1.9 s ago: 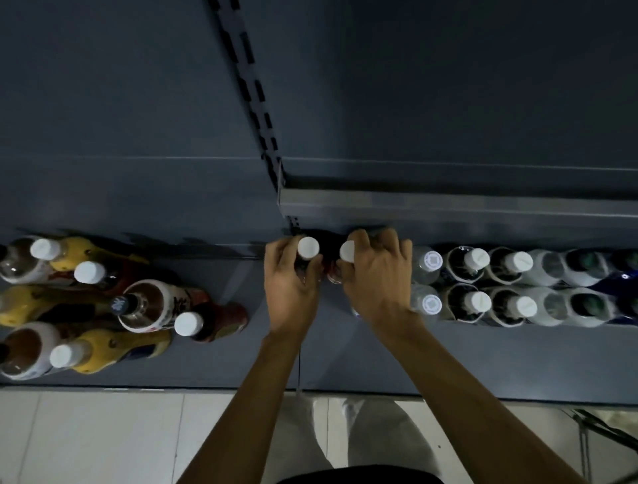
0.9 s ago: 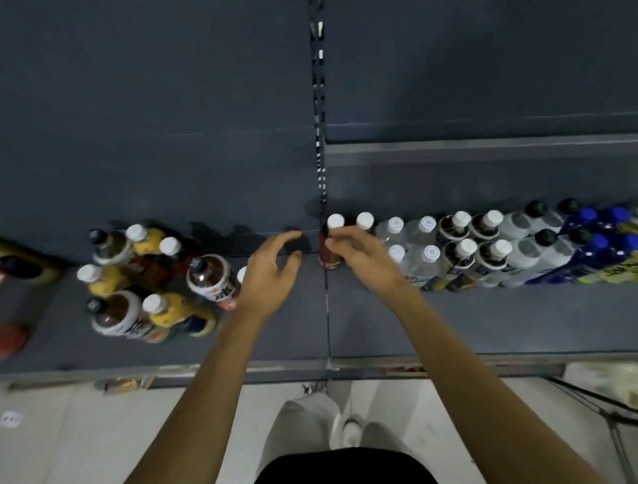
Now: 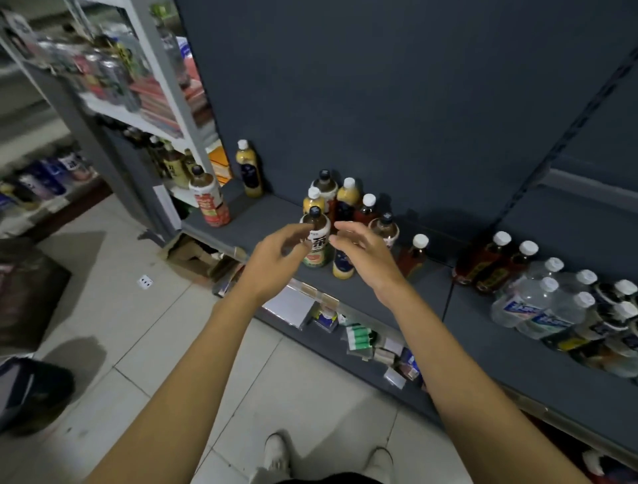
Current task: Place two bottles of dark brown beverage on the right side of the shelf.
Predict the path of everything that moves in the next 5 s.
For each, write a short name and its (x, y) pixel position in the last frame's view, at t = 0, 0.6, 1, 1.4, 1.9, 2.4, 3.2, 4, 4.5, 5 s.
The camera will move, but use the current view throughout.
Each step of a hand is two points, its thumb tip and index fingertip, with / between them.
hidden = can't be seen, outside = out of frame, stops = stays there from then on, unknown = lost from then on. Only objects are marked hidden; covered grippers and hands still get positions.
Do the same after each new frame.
dark brown drink bottle with white cap: (365, 212) (365, 212) (365, 212) (365, 214) (363, 191) (357, 148) (325, 257) (431, 343) (477, 326) (485, 294)
dark brown drink bottle with white cap: (412, 255) (412, 255) (412, 255) (408, 257) (396, 262) (392, 210) (331, 289) (450, 391) (513, 354) (521, 314)
left hand: (308, 242)/(318, 227) (337, 209)/(346, 196) (364, 208)/(367, 189) (371, 213)/(370, 199) (368, 188)/(365, 173) (361, 135)/(364, 116) (361, 225)/(362, 241) (495, 331)/(480, 341) (548, 309)/(526, 321) (521, 280)/(511, 269)
right hand: (330, 235)/(331, 223) (381, 221)/(390, 216) (404, 240)/(425, 236) (397, 245)/(416, 240) (391, 241)/(409, 246) (385, 187)/(408, 192) (357, 252)/(364, 251) (498, 374)/(507, 372) (547, 333)/(552, 330) (539, 293)/(544, 294)

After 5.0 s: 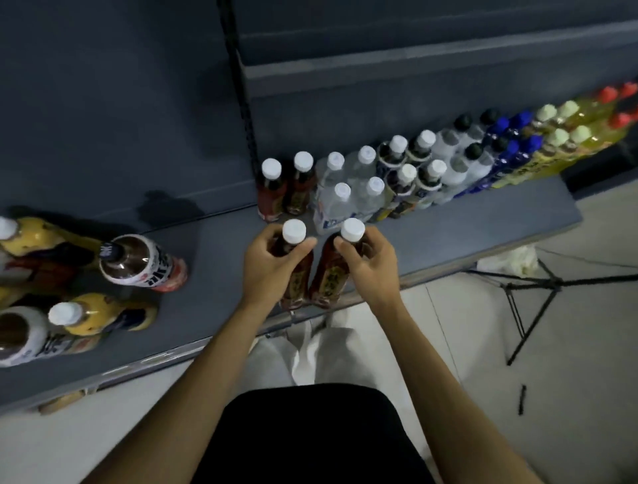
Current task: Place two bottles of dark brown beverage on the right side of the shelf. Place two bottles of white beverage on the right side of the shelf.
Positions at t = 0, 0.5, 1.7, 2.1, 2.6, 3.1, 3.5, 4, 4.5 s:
dark brown drink bottle with white cap: (295, 264) (275, 224) (278, 212) (277, 217) stops
dark brown drink bottle with white cap: (336, 264) (309, 202) (307, 205) (309, 212) stops
left hand: (314, 240)/(299, 232) (290, 211)/(275, 209) (294, 207)/(276, 199) (250, 212)/(234, 191) (80, 376)/(79, 343) outside outside outside outside
right hand: (338, 240)/(343, 233) (303, 204)/(309, 186) (305, 203)/(304, 183) (262, 189)/(261, 180) (118, 303)/(96, 283) outside outside (17, 294)/(3, 287) outside

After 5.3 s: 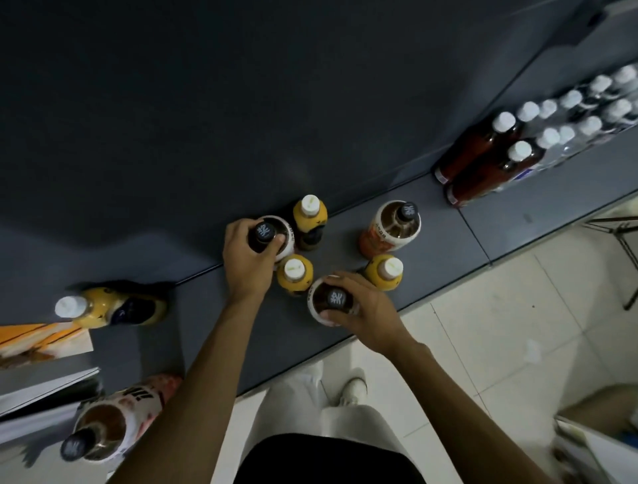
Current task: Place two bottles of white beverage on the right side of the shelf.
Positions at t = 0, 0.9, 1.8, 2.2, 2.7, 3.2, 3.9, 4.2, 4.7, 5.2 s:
white and pink label tea bottle: (271, 239) (344, 395) (511, 285) (493, 235) (436, 183) (414, 178) (408, 180) stops
white and green label tea bottle: (332, 300) (407, 392) (548, 287) (525, 211) (477, 172) (439, 171) (434, 174) (442, 167) stops
left hand: (279, 237)/(265, 228) (368, 401)/(354, 371) (563, 272)/(574, 254) (549, 204)/(534, 196) (475, 145)/(459, 142) (451, 159)/(441, 162) (447, 159)/(426, 146) (468, 196)/(465, 173) (509, 346)/(509, 326) (453, 382)/(439, 361)
right hand: (324, 314)/(323, 280) (418, 405)/(437, 395) (603, 267)/(601, 256) (580, 180)/(571, 168) (511, 126)/(514, 114) (469, 158)/(478, 138) (466, 146)/(455, 133) (490, 181)/(468, 156) (534, 289)/(515, 284) (470, 307)/(456, 300)

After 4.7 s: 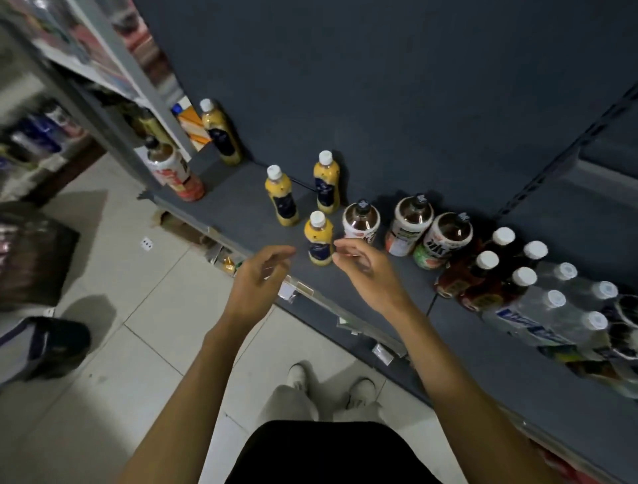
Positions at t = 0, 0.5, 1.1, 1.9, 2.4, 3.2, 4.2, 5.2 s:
white and red label tea bottle: (360, 223) (360, 223) (357, 223) (328, 275) (205, 263) (186, 189) (179, 189) (246, 350)
white and red label tea bottle: (173, 170) (173, 170) (173, 170) (173, 170) (173, 170) (177, 171) (167, 167) (256, 296)
left hand: (286, 260)/(297, 250) (251, 253)/(260, 242) (296, 208)/(307, 197) (261, 232)/(270, 211) (149, 233)/(157, 216) (145, 155)/(141, 133) (131, 145)/(144, 137) (242, 276)/(259, 269)
right hand: (334, 257)/(331, 248) (305, 243)/(305, 237) (341, 215)/(369, 203) (321, 257)/(340, 252) (183, 244)/(198, 235) (176, 163)/(177, 156) (148, 161)/(166, 169) (235, 319)/(246, 328)

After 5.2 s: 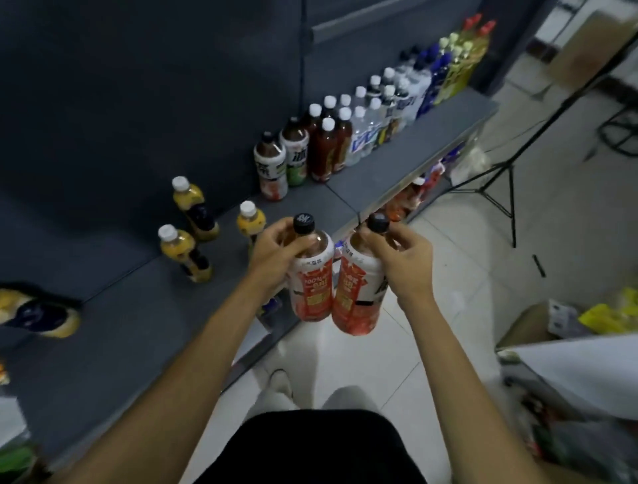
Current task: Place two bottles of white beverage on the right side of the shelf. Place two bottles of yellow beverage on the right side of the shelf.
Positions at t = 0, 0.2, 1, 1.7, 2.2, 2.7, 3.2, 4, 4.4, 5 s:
white and red label tea bottle: (363, 276) (395, 244) (360, 162) (313, 162) (314, 162) stops
white and red label tea bottle: (311, 269) (346, 239) (320, 182) (290, 175) (292, 175) (291, 181) stops
yellow drink bottle with navy label: (194, 208) (194, 208) (194, 208) (194, 208) (194, 208) (194, 208) (194, 208) (194, 204) (202, 199) (217, 168)
yellow drink bottle with navy label: (251, 224) (251, 224) (251, 224) (251, 224) (251, 224) (251, 224) (251, 224) (253, 226) (257, 223) (265, 166)
left hand: (312, 239)/(310, 225) (356, 213)/(352, 199) (324, 148)/(315, 142) (301, 156)/(289, 151) (303, 158)/(292, 150) (299, 154)/(284, 144) (275, 192)/(265, 183) (202, 191)/(175, 192) (202, 180)/(190, 179) (203, 124)/(194, 122)
right hand: (362, 230)/(368, 230) (398, 203)/(409, 200) (358, 128)/(366, 121) (314, 147)/(310, 139) (319, 148)/(314, 139) (297, 145)/(290, 137) (287, 184)/(275, 176) (245, 219)/(239, 209) (250, 217)/(244, 203) (257, 118)/(257, 131)

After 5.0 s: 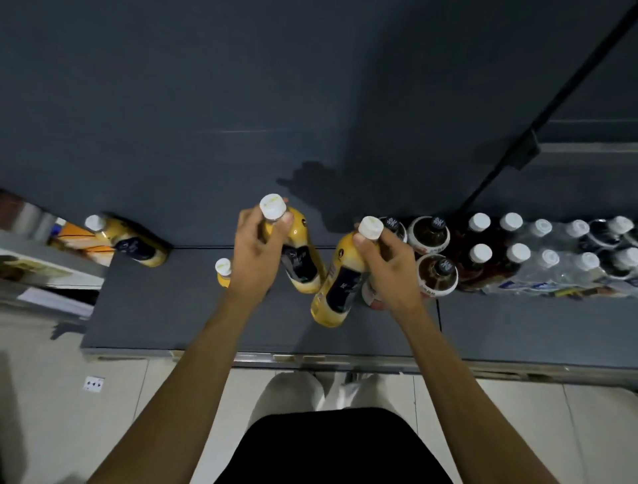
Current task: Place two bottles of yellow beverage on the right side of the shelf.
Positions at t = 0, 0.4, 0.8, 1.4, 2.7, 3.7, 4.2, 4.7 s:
yellow drink bottle with navy label: (293, 245) (307, 250) (320, 235) (320, 236) stops
yellow drink bottle with navy label: (343, 273) (346, 246) (348, 226) (346, 229) (345, 236) stops
yellow drink bottle with navy label: (224, 272) (224, 272) (224, 272) (224, 272) (224, 272) (192, 278) (173, 292) (233, 349)
yellow drink bottle with navy label: (128, 240) (128, 240) (128, 240) (128, 240) (128, 240) (132, 239) (147, 251) (204, 285)
left hand: (287, 216)/(286, 202) (321, 227)/(313, 220) (326, 219)/(318, 214) (326, 222)/(320, 211) (128, 334)/(125, 316) (101, 223)/(84, 213) (113, 234)/(114, 233) (169, 273)/(168, 280)
right hand: (357, 234)/(355, 239) (344, 221)/(352, 214) (341, 216)/(355, 209) (336, 223)/(346, 211) (214, 300)/(229, 275) (178, 251)/(194, 259) (164, 267)/(181, 279) (221, 326)/(239, 323)

